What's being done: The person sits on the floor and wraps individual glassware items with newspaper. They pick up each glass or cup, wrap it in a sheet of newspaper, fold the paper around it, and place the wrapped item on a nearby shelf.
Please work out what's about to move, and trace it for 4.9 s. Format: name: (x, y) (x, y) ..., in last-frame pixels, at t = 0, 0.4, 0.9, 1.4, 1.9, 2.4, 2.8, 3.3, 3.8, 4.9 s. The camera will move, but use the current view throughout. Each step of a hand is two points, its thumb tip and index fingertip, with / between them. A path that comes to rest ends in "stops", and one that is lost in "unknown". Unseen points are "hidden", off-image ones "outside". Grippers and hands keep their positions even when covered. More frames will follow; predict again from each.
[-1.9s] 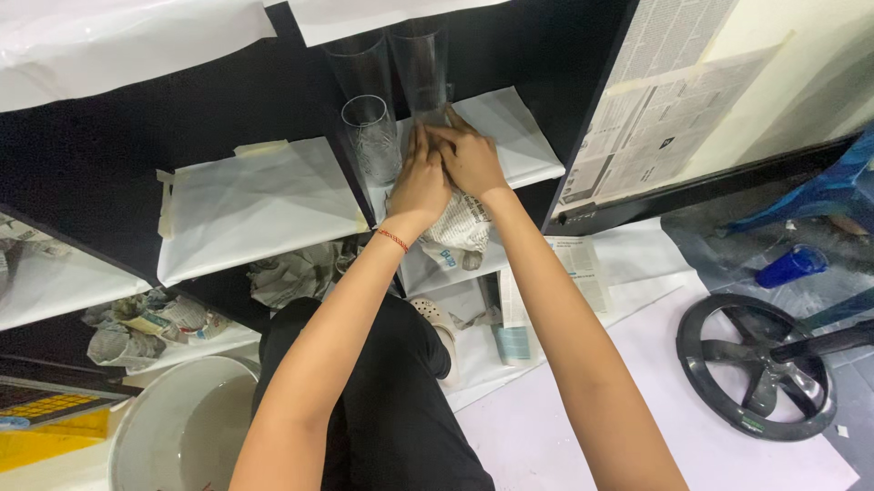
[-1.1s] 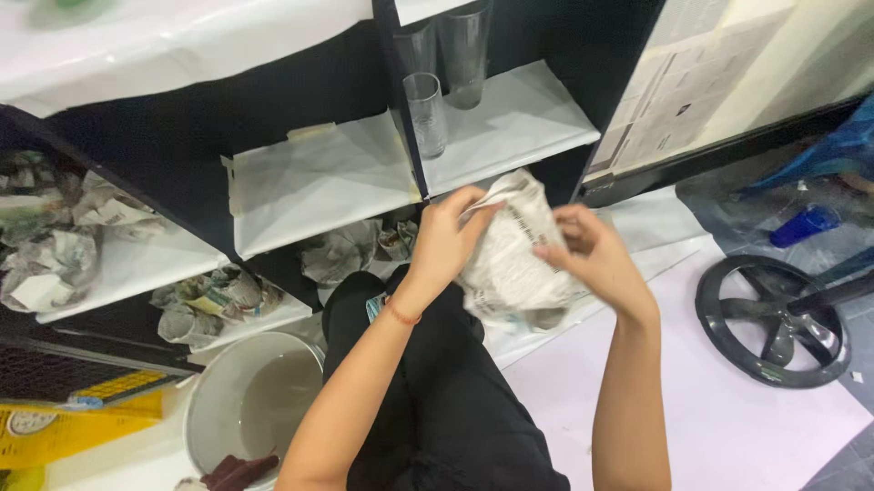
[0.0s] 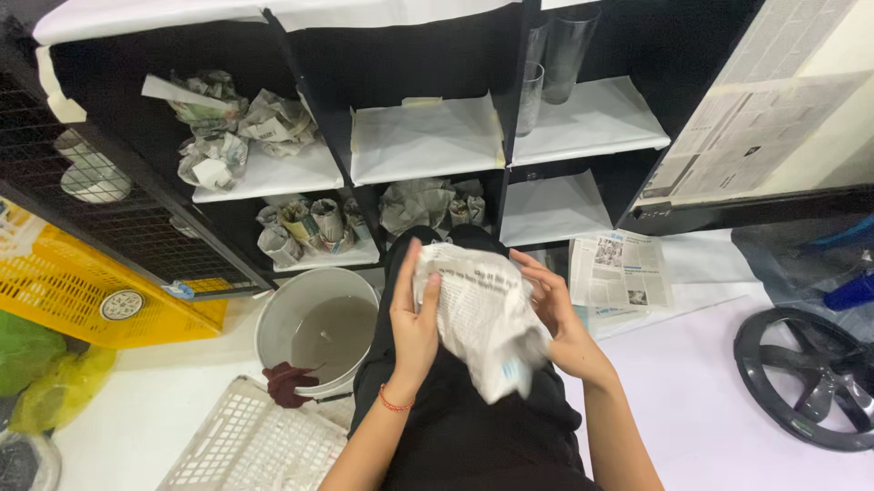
newspaper sheet: (481, 316) (497, 319) (516, 310) (505, 325) (499, 331) (496, 341) (494, 351) (486, 342) (445, 293) (472, 361)
left hand: (438, 279)/(421, 246) (453, 280)/(459, 257) (463, 282)/(456, 258) (442, 289)/(438, 279) (454, 299)/(442, 263) (439, 319)/(453, 304) (445, 323)/(450, 295) (424, 309)/(436, 289) (449, 313)/(451, 288) (453, 344)/(457, 323)
right hand: (513, 334)/(522, 272) (503, 352)/(526, 261) (563, 282)/(553, 258) (553, 302)/(553, 279) (544, 317)/(544, 283) (549, 320)/(543, 301) (565, 335)/(555, 338) (573, 352)/(562, 357) (514, 329)/(504, 311) (512, 350)/(508, 357)

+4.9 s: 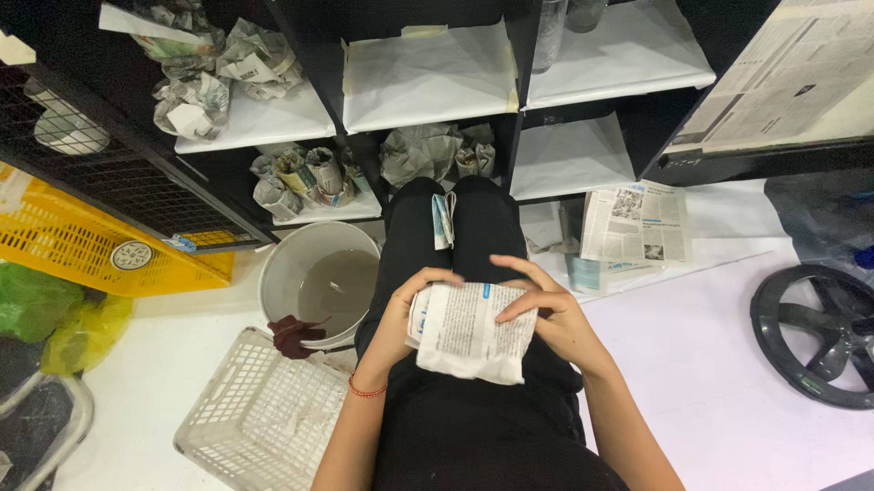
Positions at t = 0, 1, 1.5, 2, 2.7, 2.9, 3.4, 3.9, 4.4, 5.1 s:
newspaper sheet: (471, 330) (473, 295) (540, 247) (480, 209) (432, 215) (428, 212) hidden hidden hidden hidden
bundle of folded newspapers: (444, 220) (444, 220) (443, 214) (438, 222) (427, 216) (424, 214) (439, 224) stops
left hand: (451, 312)/(455, 290) (454, 294)/(443, 259) (462, 227)/(412, 188) (430, 223)/(438, 211) (429, 230)/(423, 206) (423, 225)/(412, 200) (344, 232)/(341, 213) (315, 189)/(302, 170) (258, 160)/(250, 152) (275, 208)/(272, 205)
right hand: (514, 318)/(509, 325) (533, 299)/(515, 257) (557, 256)/(554, 243) (498, 215)/(515, 174) (428, 238)/(438, 200) (423, 234)/(428, 203) (356, 238)/(344, 211) (340, 203)/(331, 179) (298, 155)/(285, 146) (304, 202)/(291, 195)

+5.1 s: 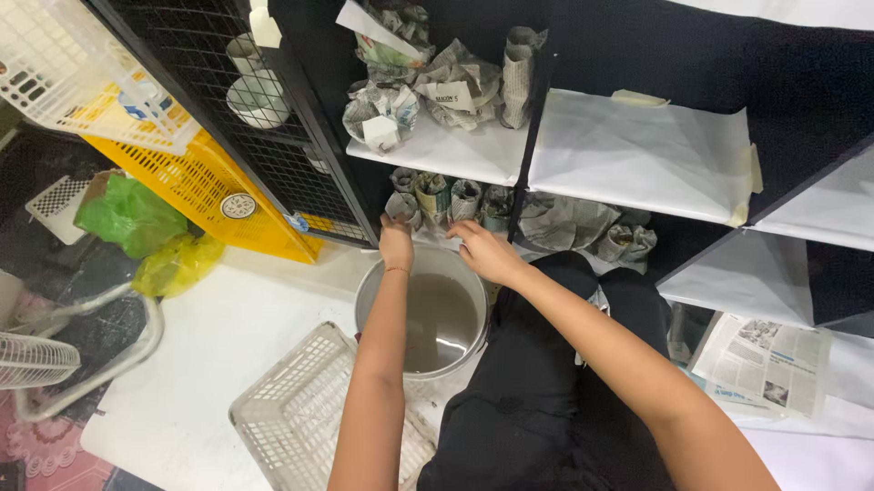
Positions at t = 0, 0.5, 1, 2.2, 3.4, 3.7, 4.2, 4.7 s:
newspaper sheet with blue headline: (402, 210) (412, 231) (504, 325) (560, 430) (563, 464) (555, 479) (561, 477) (579, 490)
left hand: (409, 224)/(405, 219) (417, 257)/(414, 246) (516, 374)/(473, 320) (571, 460)/(544, 409) (573, 452)/(534, 427) (569, 473)/(518, 462) (564, 452)/(520, 437) (584, 463)/(554, 411)
right hand: (463, 248)/(451, 235) (451, 251)/(454, 224) (535, 333)/(522, 303) (601, 490)/(615, 480) outside outside outside outside

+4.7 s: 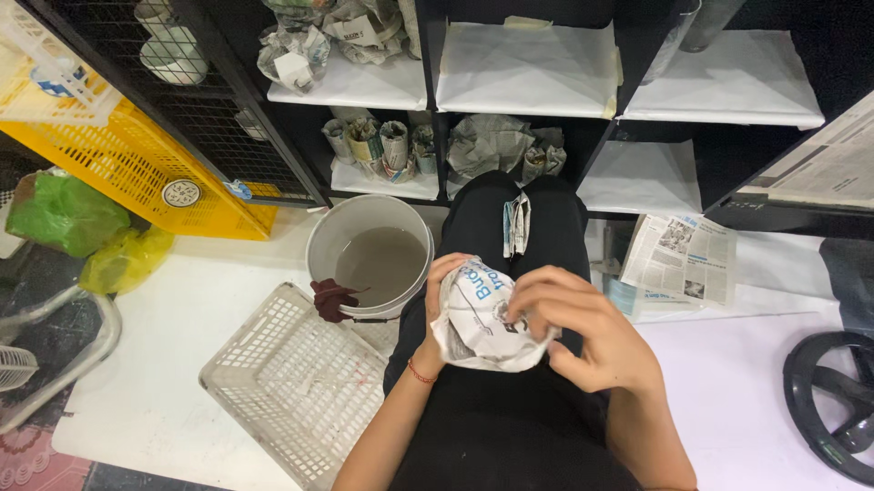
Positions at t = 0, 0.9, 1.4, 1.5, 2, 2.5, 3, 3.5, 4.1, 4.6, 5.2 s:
newspaper sheet with blue headline: (489, 318) (504, 308) (487, 295) (485, 290) (506, 277) (540, 276) (445, 243) (556, 220) (604, 205) (627, 187) (630, 178)
glass mug with blue print: hidden hidden hidden hidden hidden (556, 263) (598, 255) (681, 215) (741, 135) (731, 57) (707, 59)
left hand: (493, 300)/(461, 260) (493, 292)/(457, 261) (492, 289)/(457, 254) (488, 288)/(465, 253) (485, 290)/(471, 282) (503, 313)/(504, 316) (482, 266)/(473, 241) (618, 252)/(634, 210) (680, 187)/(681, 147) (689, 148)/(681, 93) (694, 150)/(694, 116)
right hand: (544, 348)/(546, 335) (534, 276)/(533, 266) (507, 318)/(513, 307) (487, 315)/(491, 298) (503, 295)/(509, 275) (578, 249)/(566, 261) (656, 240)/(633, 259) (689, 206)/(697, 222) (707, 153)/(806, 93) (702, 79)/(777, 39) (709, 96)/(759, 77)

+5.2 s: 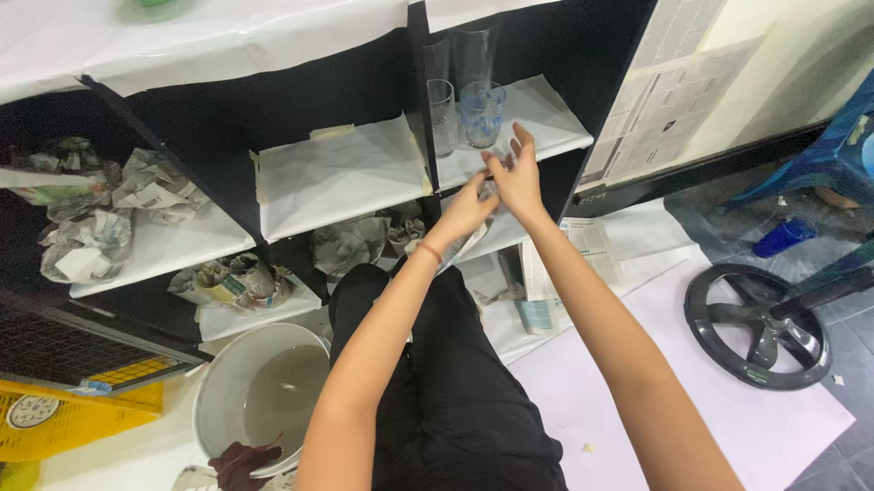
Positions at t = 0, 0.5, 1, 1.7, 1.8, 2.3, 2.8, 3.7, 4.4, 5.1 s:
newspaper sheet with blue headline: (464, 235) (461, 294) (411, 297) (407, 366) (407, 374) (424, 355) (447, 341) (438, 333) (434, 356) (425, 395)
left hand: (500, 196)/(490, 167) (436, 276)/(455, 222) (391, 334)/(385, 318) (325, 340)/(346, 353) (345, 344)/(357, 340) (389, 354)/(391, 349) (398, 368)/(373, 309) (426, 337)/(430, 331) (417, 354)/(422, 350) (399, 382)/(411, 367)
right hand: (486, 154)/(517, 125) (513, 282)/(505, 256) (459, 310)/(461, 287) (473, 331)/(480, 344) (479, 329)/(481, 345) (467, 348)/(477, 346) (488, 320)/(489, 275) (471, 341)/(486, 284) (471, 346)/(457, 335) (473, 360)/(469, 375)

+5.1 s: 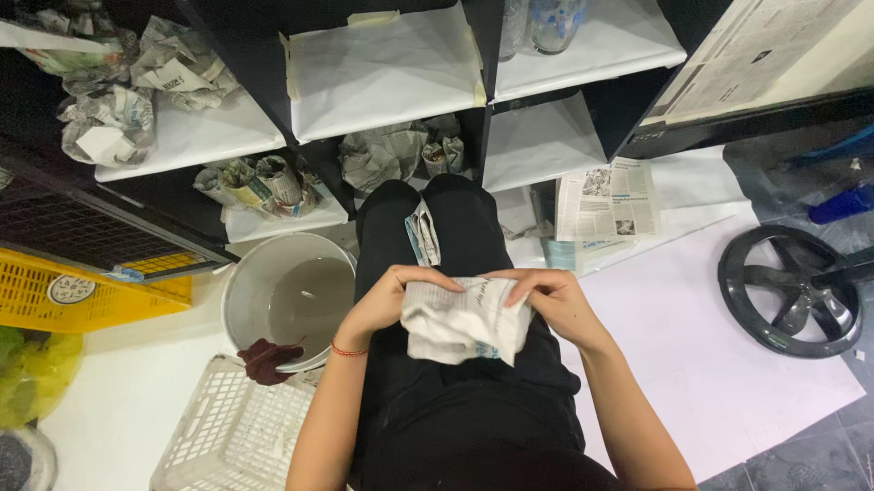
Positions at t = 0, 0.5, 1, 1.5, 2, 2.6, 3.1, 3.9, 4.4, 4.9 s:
newspaper sheet with blue headline: (464, 319) (470, 312) (452, 314) (455, 315) (456, 306) (497, 252) (438, 233) (423, 244) hidden hidden
bundle of folded newspapers: (423, 233) (423, 233) (423, 233) (423, 233) (423, 233) (426, 215) (411, 229) (413, 245) (409, 233) (409, 233)
left hand: (438, 303)/(452, 290) (420, 299)/(449, 294) (403, 300)/(431, 300) (403, 292)/(408, 279) (447, 292)/(455, 246) (436, 228)/(405, 194) (398, 235)/(403, 213) (399, 241)/(393, 214) (313, 249)/(319, 237) (219, 222)/(200, 207)
right hand: (517, 291)/(512, 305) (482, 322)/(489, 250) (500, 305)/(487, 292) (521, 296)/(517, 312) (465, 313)/(461, 251) (514, 249)/(531, 237) (453, 221)/(456, 196) (433, 241)/(431, 216) (336, 241)/(325, 205) (285, 236)/(269, 196)

